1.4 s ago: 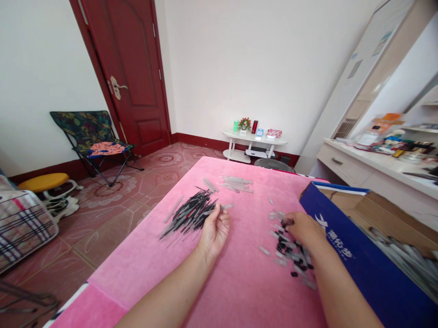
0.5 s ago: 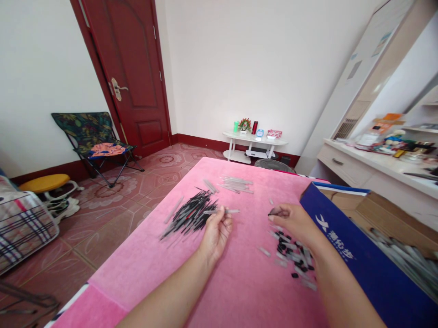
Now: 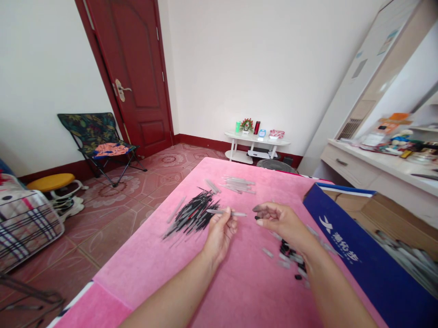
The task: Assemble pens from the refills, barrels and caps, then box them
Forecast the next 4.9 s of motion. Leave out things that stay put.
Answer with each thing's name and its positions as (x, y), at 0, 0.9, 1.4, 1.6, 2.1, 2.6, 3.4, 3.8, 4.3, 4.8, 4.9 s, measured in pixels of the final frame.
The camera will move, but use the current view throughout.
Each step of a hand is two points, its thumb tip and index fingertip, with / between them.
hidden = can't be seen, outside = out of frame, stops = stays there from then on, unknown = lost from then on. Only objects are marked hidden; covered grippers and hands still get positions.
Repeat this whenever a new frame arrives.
translucent pen barrel: (227, 212) (226, 213) (227, 213) (227, 213) (226, 213) (227, 214) (227, 215) (228, 214) (235, 208) (248, 223) (248, 223)
black pen end plug: (257, 218) (250, 215) (249, 217) (248, 216) (246, 216) hidden hidden hidden hidden hidden hidden
translucent pen cap: hidden hidden hidden hidden hidden hidden hidden hidden (266, 241) (272, 218) (271, 218)
left hand: (231, 211)/(234, 212) (230, 211)/(232, 212) (231, 211)/(234, 215) (232, 211)/(234, 215) (232, 212)/(234, 215) (233, 213)/(235, 215) (232, 213)/(235, 216) (233, 213)/(236, 216) (235, 213)/(241, 216) (248, 227)/(252, 223) (248, 228)/(252, 224)
right hand: (258, 220)/(254, 211) (251, 219)/(250, 214) (250, 220)/(250, 215) (250, 219)/(250, 217) (248, 214)/(250, 219) (249, 213)/(251, 226) (249, 215)/(252, 224) (249, 216)/(252, 228) (273, 250)/(270, 246) (270, 219)/(268, 219) (271, 219)/(268, 219)

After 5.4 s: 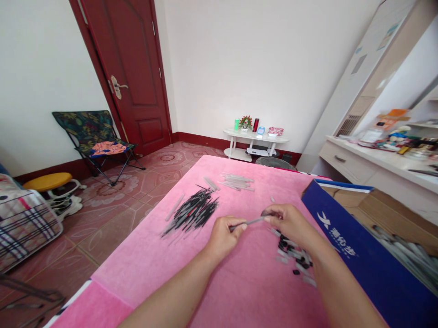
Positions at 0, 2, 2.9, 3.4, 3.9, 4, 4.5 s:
bunch of translucent pen barrels: (237, 182) (237, 182) (237, 182) (237, 182) (229, 179) (228, 179) (227, 183)
left hand: (246, 226)/(252, 225) (239, 215)/(246, 219) (241, 219)/(247, 222) (225, 210)/(230, 208) (229, 212)/(235, 211) stops

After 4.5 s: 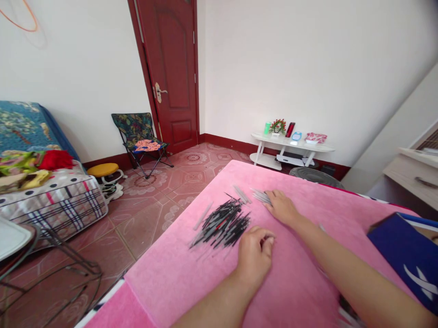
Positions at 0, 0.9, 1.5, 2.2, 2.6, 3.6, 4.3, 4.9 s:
bunch of translucent pen barrels: (264, 198) (267, 208) (270, 217) (280, 221) stops
translucent pen barrel: hidden hidden hidden (266, 235) (231, 204) (226, 203) (255, 223) (263, 231)
black pen refill: hidden hidden hidden hidden hidden (242, 255) (328, 239) (296, 236)
left hand: (270, 239)/(279, 239) (268, 246)/(278, 244) (250, 222)/(256, 218) (275, 239)/(277, 230) (235, 208)/(235, 206) (226, 202)/(224, 203) (255, 222)/(254, 221) (266, 231)/(267, 230)
right hand: (265, 202)/(265, 193) (237, 194)/(238, 186) (272, 229)/(263, 224) (276, 248)/(266, 228) (269, 243)/(265, 228) (247, 255)/(242, 255) (318, 240)/(319, 234) (311, 241)/(309, 224)

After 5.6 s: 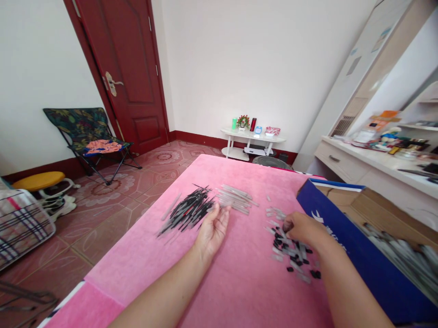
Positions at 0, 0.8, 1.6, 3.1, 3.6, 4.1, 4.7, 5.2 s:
translucent pen barrel: (218, 209) (226, 209) (225, 209) (225, 209) (226, 213) (228, 210) (242, 217) (243, 219)
black pen end plug: (285, 230) (251, 211) (247, 209) hidden (237, 226) hidden hidden hidden
translucent pen cap: hidden hidden hidden hidden hidden hidden (271, 205) (261, 212)
left hand: (219, 207)/(219, 205) (227, 209)/(228, 208) (227, 209)/(225, 206) (226, 210)/(226, 207) (224, 207)/(227, 202) (233, 212)/(239, 216) (243, 222)/(245, 216) (241, 224)/(246, 219)
right hand: (293, 235)/(287, 233) (253, 215)/(251, 212) (248, 208)/(249, 216) (247, 207)/(248, 222) (268, 211)/(271, 218) (280, 231)/(286, 233) (269, 204)/(268, 205) (259, 208)/(261, 215)

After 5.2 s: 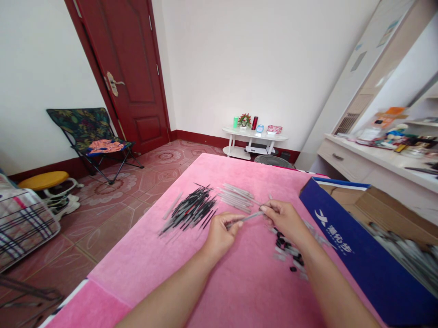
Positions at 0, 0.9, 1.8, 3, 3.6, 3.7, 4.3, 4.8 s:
translucent pen cap: (264, 211) (257, 201) hidden hidden hidden hidden hidden hidden
translucent pen barrel: hidden hidden hidden (189, 186) (194, 187) (194, 188) (216, 202) (217, 206)
black pen refill: hidden hidden hidden (207, 221) (208, 229) (214, 228) (259, 195) (247, 197)
left hand: (244, 223)/(249, 218) (242, 216)/(247, 215) (236, 211)/(243, 216) (196, 184)/(199, 183) (198, 186)/(202, 187) (199, 187)/(201, 187) (220, 199)/(220, 198) (223, 204)/(221, 202)
right hand: (261, 207)/(263, 214) (253, 203)/(252, 207) unknown

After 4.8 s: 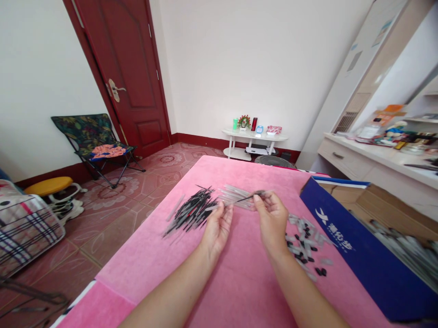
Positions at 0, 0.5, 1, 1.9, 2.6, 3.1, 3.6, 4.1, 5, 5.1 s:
translucent pen barrel: (219, 207) (221, 209) (222, 209) (229, 208) (228, 208) (229, 210) (226, 208) stops
black pen end plug: hidden hidden (283, 224) (254, 212) (251, 211) (250, 211) hidden hidden hidden hidden
left hand: (224, 205)/(223, 203) (226, 206)/(224, 205) (226, 207)/(226, 205) (234, 209)/(235, 209) (234, 210)/(235, 208) (234, 211)/(235, 209) (232, 209)/(232, 207) stops
right hand: (257, 197)/(257, 197) (261, 201)/(259, 198) (287, 228)/(287, 228) (258, 215)/(257, 215) (255, 214)/(252, 214) (254, 214)/(252, 216) (245, 209)/(247, 214) (248, 207)/(249, 218) (247, 209)/(248, 214) (248, 207)/(249, 218)

